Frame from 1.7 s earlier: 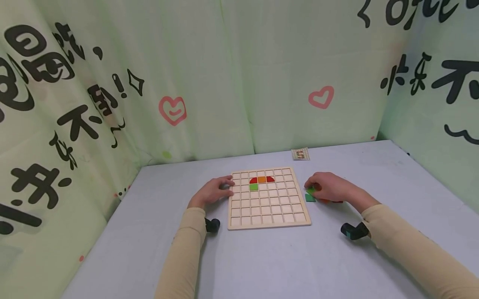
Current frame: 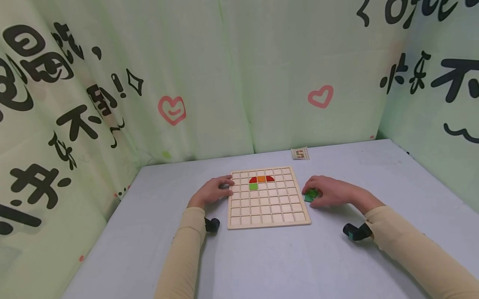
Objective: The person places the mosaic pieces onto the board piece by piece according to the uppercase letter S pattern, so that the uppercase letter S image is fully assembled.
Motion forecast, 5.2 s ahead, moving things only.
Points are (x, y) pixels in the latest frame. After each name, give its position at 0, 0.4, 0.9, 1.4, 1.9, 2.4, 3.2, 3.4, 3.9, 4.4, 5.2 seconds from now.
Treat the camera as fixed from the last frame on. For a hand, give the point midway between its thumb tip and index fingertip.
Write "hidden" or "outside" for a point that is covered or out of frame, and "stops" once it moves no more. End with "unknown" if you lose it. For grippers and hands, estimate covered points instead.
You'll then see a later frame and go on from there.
dark green quarter-circle tile: (308, 199) (306, 197) (306, 196) (304, 187) (301, 192) (303, 189) (299, 194) (296, 193) (276, 192) (259, 193) (254, 193)
right hand: (312, 199) (311, 198) (313, 195) (308, 189) (303, 193) (304, 191) (304, 194) (302, 192) (282, 191) (266, 194) (260, 193)

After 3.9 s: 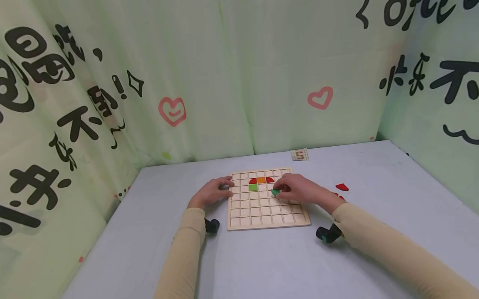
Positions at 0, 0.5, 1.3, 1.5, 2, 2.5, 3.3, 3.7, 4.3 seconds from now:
dark green quarter-circle tile: (275, 193) (259, 194) (254, 194) stops
right hand: (281, 192) (265, 195) (260, 195) (259, 195) (260, 194) (260, 193) (284, 183) (313, 181) (323, 188)

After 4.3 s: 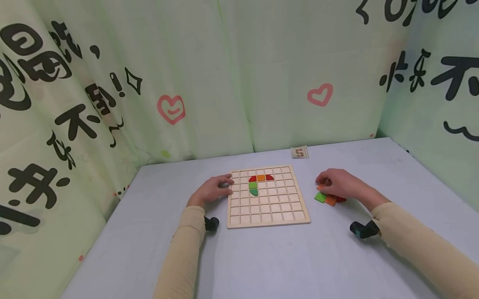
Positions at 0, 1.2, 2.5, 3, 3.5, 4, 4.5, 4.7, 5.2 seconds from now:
orange square tile: (320, 188) (316, 186) (308, 177) (292, 183) (274, 188) (264, 191) stops
right hand: (323, 186) (320, 185) (311, 179) (295, 183) (277, 188) (267, 191) stops

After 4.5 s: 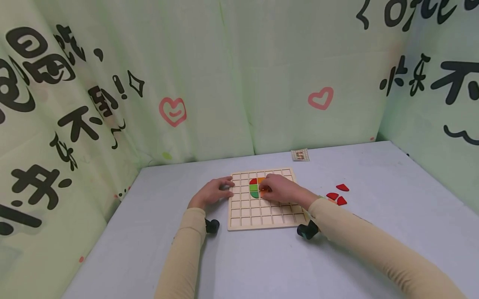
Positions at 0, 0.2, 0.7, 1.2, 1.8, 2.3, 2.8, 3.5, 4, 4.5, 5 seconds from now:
red quarter-circle tile: (342, 188) (342, 188) (342, 188) (342, 188) (342, 188) (342, 188) (341, 186) (339, 183) (335, 183) (331, 183) (327, 183)
right hand: (267, 192) (266, 193) (266, 193) (267, 193) (274, 190) (300, 189) (325, 186) (338, 184) (332, 183) (330, 183) (328, 182)

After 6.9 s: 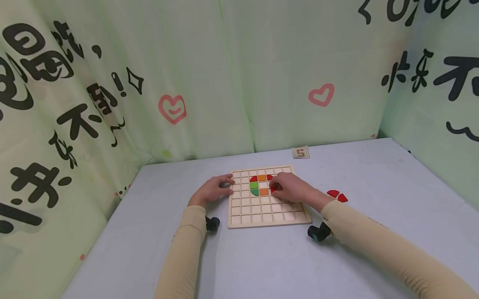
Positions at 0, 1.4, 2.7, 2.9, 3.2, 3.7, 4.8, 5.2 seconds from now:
light green square tile: (321, 198) (321, 198) (321, 198) (321, 197) (316, 197) (309, 192) (303, 189) (297, 187)
right hand: (276, 190) (276, 191) (320, 193) (325, 197) (321, 198) (314, 192) (307, 188) (302, 188)

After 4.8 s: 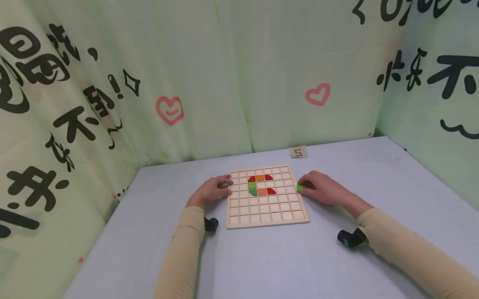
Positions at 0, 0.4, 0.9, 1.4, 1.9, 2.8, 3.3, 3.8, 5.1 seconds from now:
light green square tile: (301, 189) (295, 187) (286, 190) (277, 197) (275, 198) stops
right hand: (305, 187) (299, 187) (291, 190) (281, 196) (279, 196) (278, 197) (278, 198) (279, 197) (328, 190)

